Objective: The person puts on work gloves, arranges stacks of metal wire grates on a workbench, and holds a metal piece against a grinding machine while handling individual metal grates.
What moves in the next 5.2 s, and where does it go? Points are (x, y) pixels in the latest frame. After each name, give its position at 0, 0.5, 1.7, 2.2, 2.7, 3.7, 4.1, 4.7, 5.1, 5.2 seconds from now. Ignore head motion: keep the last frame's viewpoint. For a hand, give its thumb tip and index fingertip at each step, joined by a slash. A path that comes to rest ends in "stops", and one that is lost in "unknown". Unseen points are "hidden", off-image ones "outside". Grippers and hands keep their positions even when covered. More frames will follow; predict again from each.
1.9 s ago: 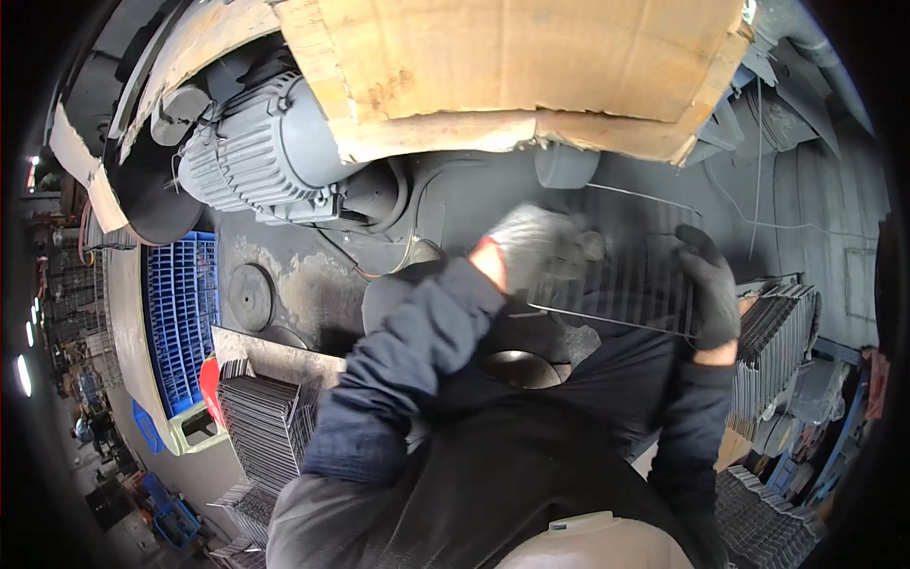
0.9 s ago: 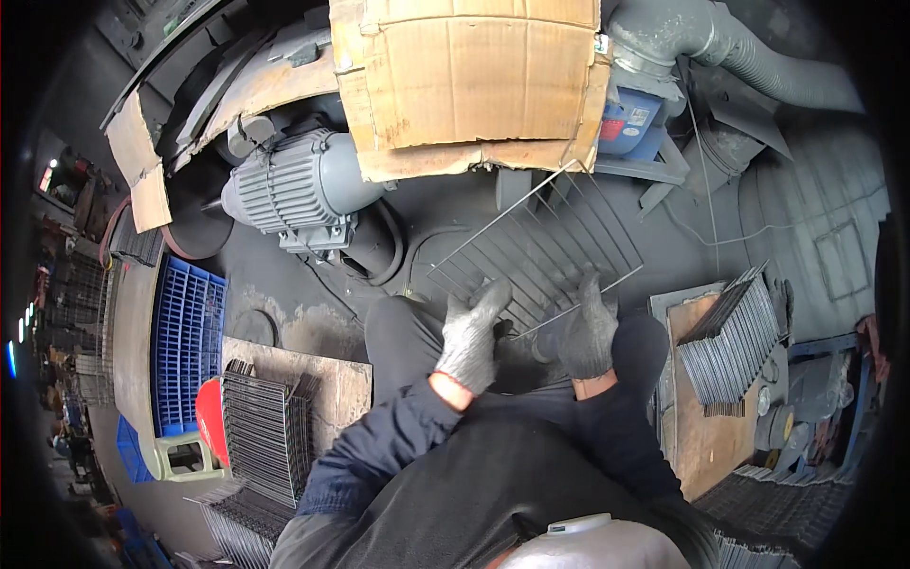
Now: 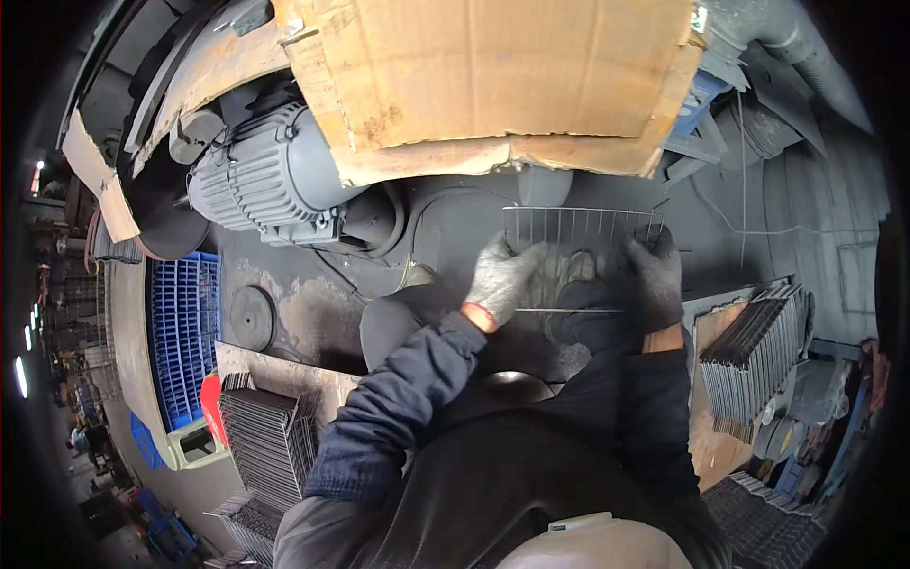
metal wire grate: (583, 260) (560, 268) (826, 355) (771, 381) (775, 373) stops
left hand: (527, 250)/(520, 252) (519, 250)/(507, 264) (593, 308)/(582, 298) (500, 352)/(498, 345) (497, 358)/(496, 357) (489, 327)/(488, 324) (482, 334)/(481, 329) (498, 343)/(500, 336) (501, 334)/(497, 324) (501, 326)/(498, 318)
right hand: (622, 236)/(621, 234) (609, 240)/(603, 228) (818, 420)/(834, 407) (751, 379)/(765, 364) (676, 427)/(693, 417) (677, 427)/(693, 415) (671, 425)/(686, 416) (673, 425)/(686, 418) (708, 421)/(731, 423) (739, 404)/(766, 406)

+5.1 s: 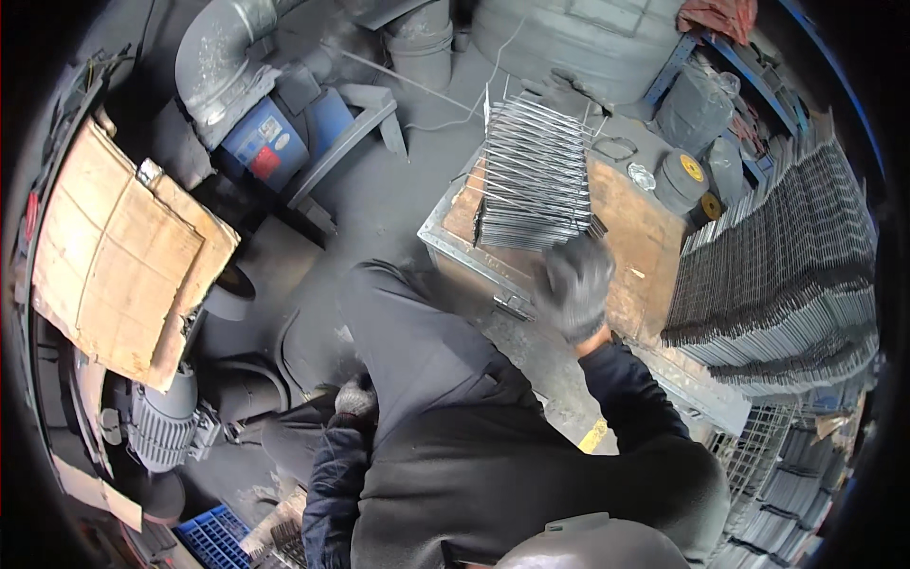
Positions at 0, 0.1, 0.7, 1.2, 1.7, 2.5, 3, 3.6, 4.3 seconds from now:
metal wire grate: (536, 159) (536, 159) (568, 132) (539, 159) (533, 158) (537, 161) (534, 159) (539, 106) (281, 343)
left hand: (375, 386)/(371, 381) (370, 380)/(369, 377) (383, 379)/(374, 375) (389, 375)/(380, 372) (388, 375)/(379, 373) (382, 374)/(376, 376) (376, 366)/(374, 363) (349, 306)/(335, 282) (251, 394)/(232, 397)
right hand: (533, 272)/(543, 249) (532, 228)/(546, 197) (606, 193)/(596, 163) (579, 210)/(555, 174) (573, 221)/(559, 184) (589, 193)/(585, 186) (549, 225)/(550, 195) (590, 175)/(583, 141) (334, 297)/(306, 273)

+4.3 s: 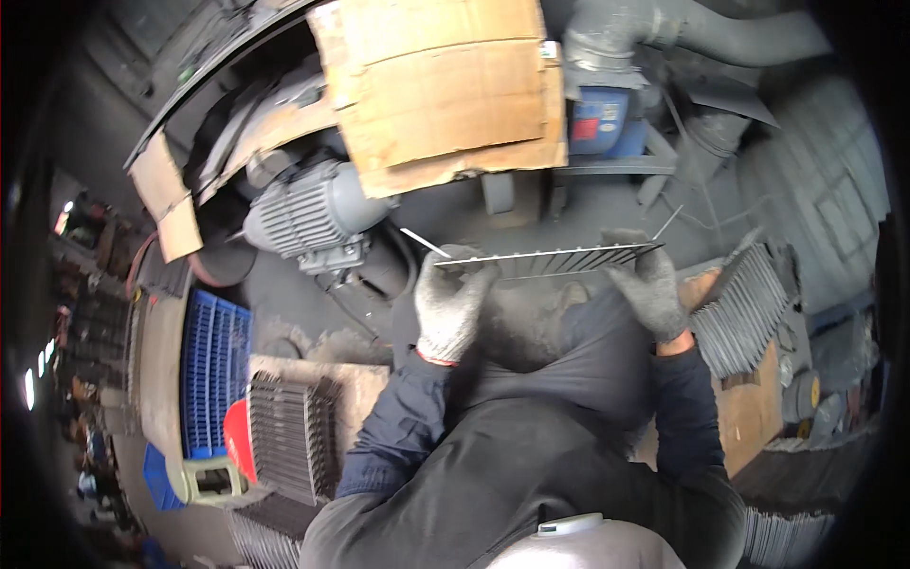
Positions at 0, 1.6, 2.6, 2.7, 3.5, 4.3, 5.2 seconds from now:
metal wire grate: (547, 260) (502, 274) (510, 268) (511, 269) (554, 290) (558, 247) (507, 243)
left hand: (493, 270)/(475, 257) (450, 278)/(430, 284) (448, 283)/(465, 278) (450, 284)/(466, 280) (490, 293)/(492, 286) (506, 266)/(488, 256) (467, 264)/(452, 262)
right hand: (611, 269)/(610, 236) (552, 268)/(552, 250) (579, 218)/(563, 223) (579, 219)/(563, 224) (630, 255)/(605, 244) (620, 243)/(633, 220) (557, 223)/(558, 212)

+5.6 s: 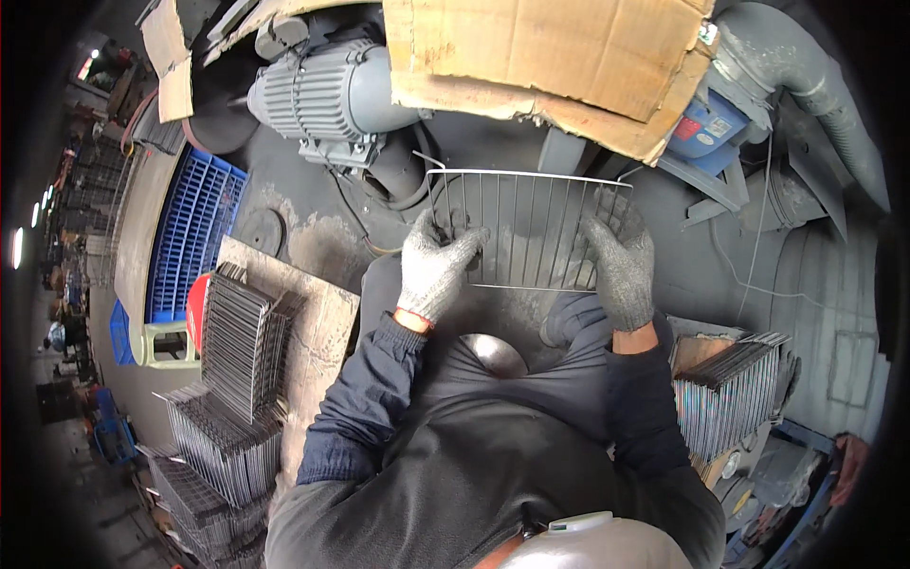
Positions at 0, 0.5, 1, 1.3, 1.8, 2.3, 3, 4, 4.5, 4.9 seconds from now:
metal wire grate: (526, 230) (516, 253) (535, 249) (545, 235) (564, 249) (554, 219) (522, 221) (493, 215) (788, 350) (765, 408)
left hand: (481, 231)/(462, 223) (468, 246)/(456, 238) (484, 225)/(484, 219) (489, 209)/(492, 207) (521, 239)/(524, 231) (512, 198)/(508, 201) (490, 196)/(485, 202) (455, 189)/(462, 192) (549, 254)/(550, 238) (224, 249)/(217, 246)
right hand: (590, 220)/(595, 200) (585, 249)/(592, 204) (595, 254)/(601, 225) (610, 235)/(601, 227) (631, 263)/(632, 241) (618, 219)/(616, 215) (590, 220)/(591, 214) (556, 218)/(555, 210) (767, 431)/(784, 420) (731, 456)/(752, 434)

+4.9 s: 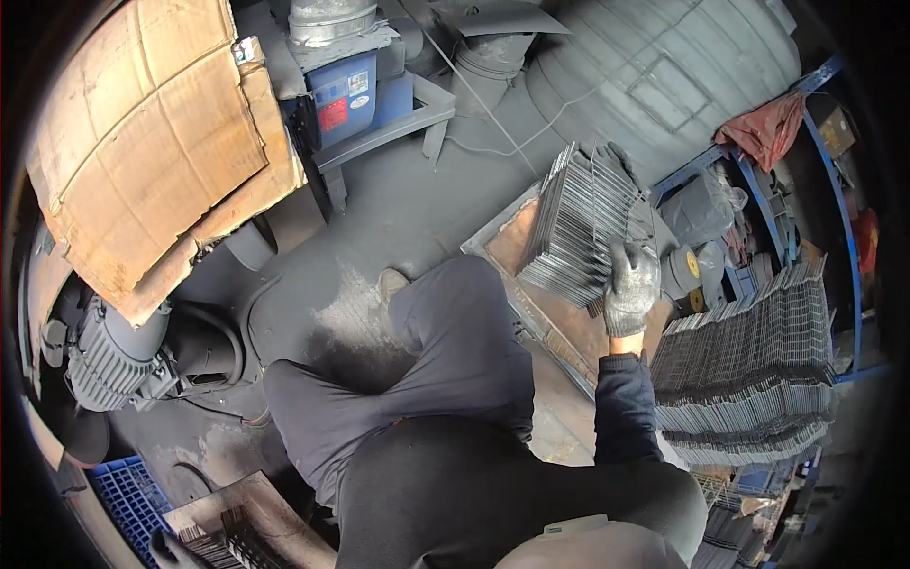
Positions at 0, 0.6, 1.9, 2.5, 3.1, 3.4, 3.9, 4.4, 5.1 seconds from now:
metal wire grate: (597, 211) (573, 205) hidden (566, 218) stops
small gray metal block: hidden hidden (45, 245) (111, 440) (278, 335) (277, 295) (276, 285) stops
left hand: (159, 534)/(157, 536) outside (201, 546)/(194, 557) (187, 536)/(162, 539) (273, 335)/(280, 328) (289, 315)/(285, 300) (283, 302)/(289, 292) (281, 301)/(286, 291) (276, 305)/(283, 291)
right hand: (623, 264)/(616, 235) (564, 245)/(571, 221) (44, 256)/(46, 225) (117, 447)/(79, 407) (281, 357)/(272, 320) (271, 314)/(272, 307) (267, 301)/(267, 297) stops

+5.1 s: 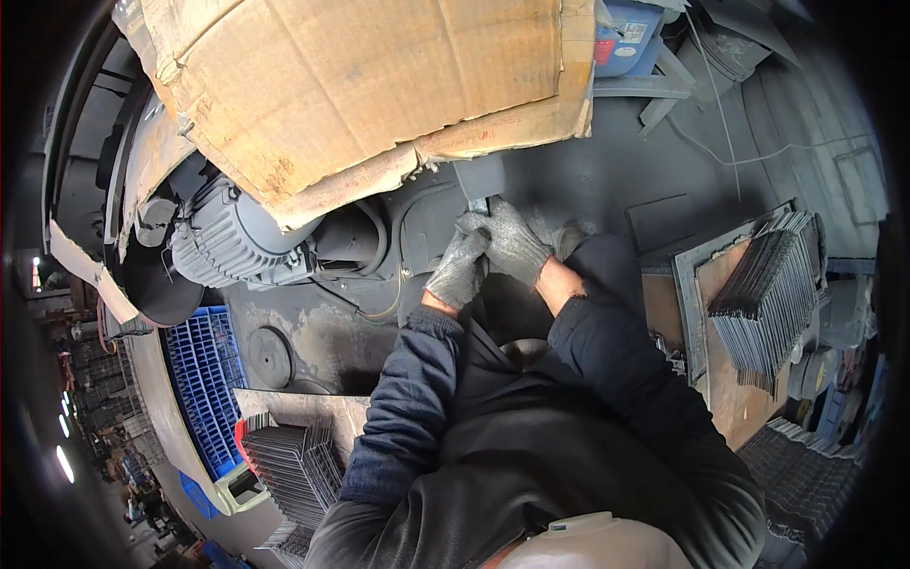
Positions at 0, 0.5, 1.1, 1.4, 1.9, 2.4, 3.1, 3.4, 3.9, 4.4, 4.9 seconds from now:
small gray metal block: (478, 206) (478, 206) (482, 203) (478, 203) (480, 203) (487, 201) (491, 202) stops
left hand: (475, 230)/(484, 215) (478, 229)/(483, 214) (479, 225)/(487, 212) (480, 225)/(486, 215) (482, 226)/(491, 214) (488, 224)/(497, 211) (493, 224)/(502, 209) stops
right hand: (461, 226)/(465, 217) (461, 225)/(463, 215) (463, 221)/(467, 216) (459, 221)/(465, 214) (462, 221)/(467, 217) (469, 214)/(468, 212) (472, 211)/(469, 213) (470, 218)/(473, 210) stops

